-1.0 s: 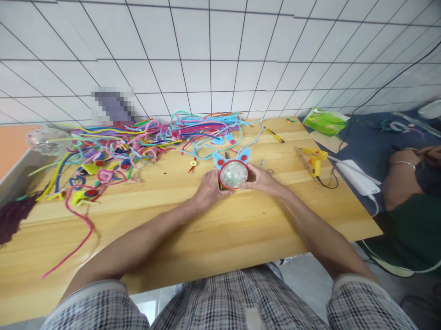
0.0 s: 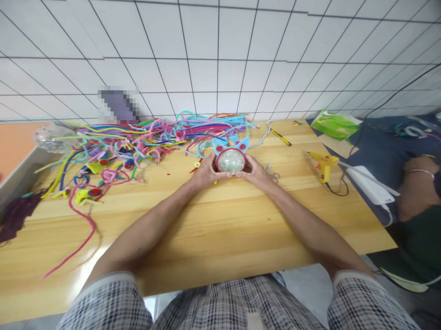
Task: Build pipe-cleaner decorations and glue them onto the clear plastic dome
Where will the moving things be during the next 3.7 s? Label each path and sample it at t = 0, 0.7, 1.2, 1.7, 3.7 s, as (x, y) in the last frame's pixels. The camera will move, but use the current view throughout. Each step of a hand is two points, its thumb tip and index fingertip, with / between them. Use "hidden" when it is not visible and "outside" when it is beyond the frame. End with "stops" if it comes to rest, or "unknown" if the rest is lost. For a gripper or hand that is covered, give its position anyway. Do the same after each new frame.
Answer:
right hand: (233, 173)/(235, 154) (233, 172)/(236, 154) (233, 173)/(236, 154) (233, 173)/(237, 154) (220, 193)/(216, 194)

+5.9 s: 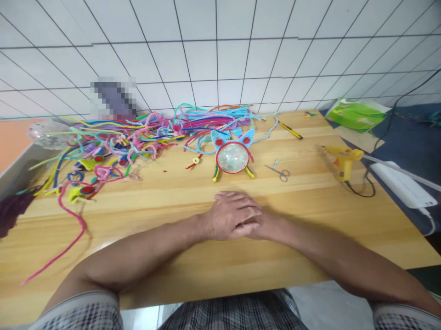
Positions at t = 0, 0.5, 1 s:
right hand: (222, 197)/(216, 200) (242, 193)/(247, 188) (254, 212)/(252, 199)

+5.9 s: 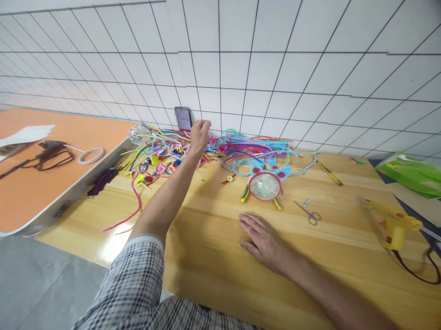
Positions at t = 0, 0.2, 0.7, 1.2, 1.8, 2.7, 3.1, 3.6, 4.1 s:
left hand: (207, 123)/(212, 125) (203, 131)/(206, 126) (206, 145)/(206, 141) unknown

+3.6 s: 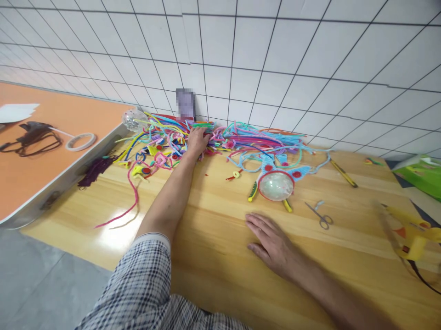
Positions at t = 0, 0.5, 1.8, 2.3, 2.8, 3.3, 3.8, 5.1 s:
left hand: (209, 135)/(210, 130) (208, 135)/(208, 125) (254, 140)/(259, 138) (255, 144)/(260, 141) (254, 144)/(261, 135) (256, 143)/(258, 138) (256, 143)/(259, 141) unknown

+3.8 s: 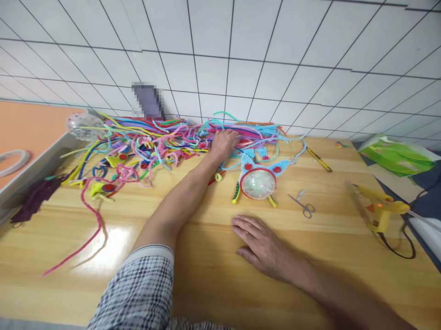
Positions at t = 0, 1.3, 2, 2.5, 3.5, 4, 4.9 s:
dark blue pipe cleaner: hidden hidden (226, 141) (215, 86) (287, 90) (282, 230) (268, 221)
right hand: (236, 247)/(230, 229) (237, 247)/(228, 230) (237, 247)/(230, 230) (237, 247)/(231, 230) (237, 244)/(230, 233) (289, 247)/(283, 233) (276, 230)/(273, 231)

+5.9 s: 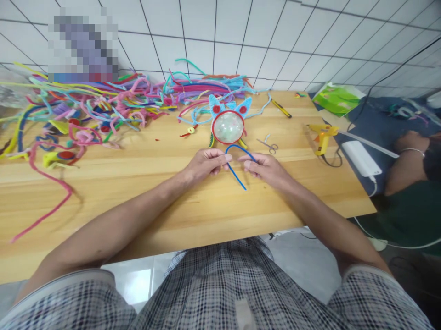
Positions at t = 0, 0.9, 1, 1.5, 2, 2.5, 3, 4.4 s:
dark blue pipe cleaner: (236, 145) (234, 146) (235, 145) (238, 177) (232, 167) (222, 163) (227, 179) (236, 182)
left hand: (239, 160)/(226, 166) (239, 159)/(225, 165) (238, 158)/(226, 164) (243, 185)/(239, 167) (252, 179)/(241, 180) (230, 141)/(232, 159) (239, 156)/(236, 170) (241, 161)/(238, 175)
right hand: (240, 163)/(236, 162) (238, 170)/(240, 179) (238, 169)/(239, 177) (237, 183)/(236, 189) (236, 165)/(234, 163) (246, 134)/(243, 130) (236, 145)/(231, 151) (233, 147)/(225, 156)

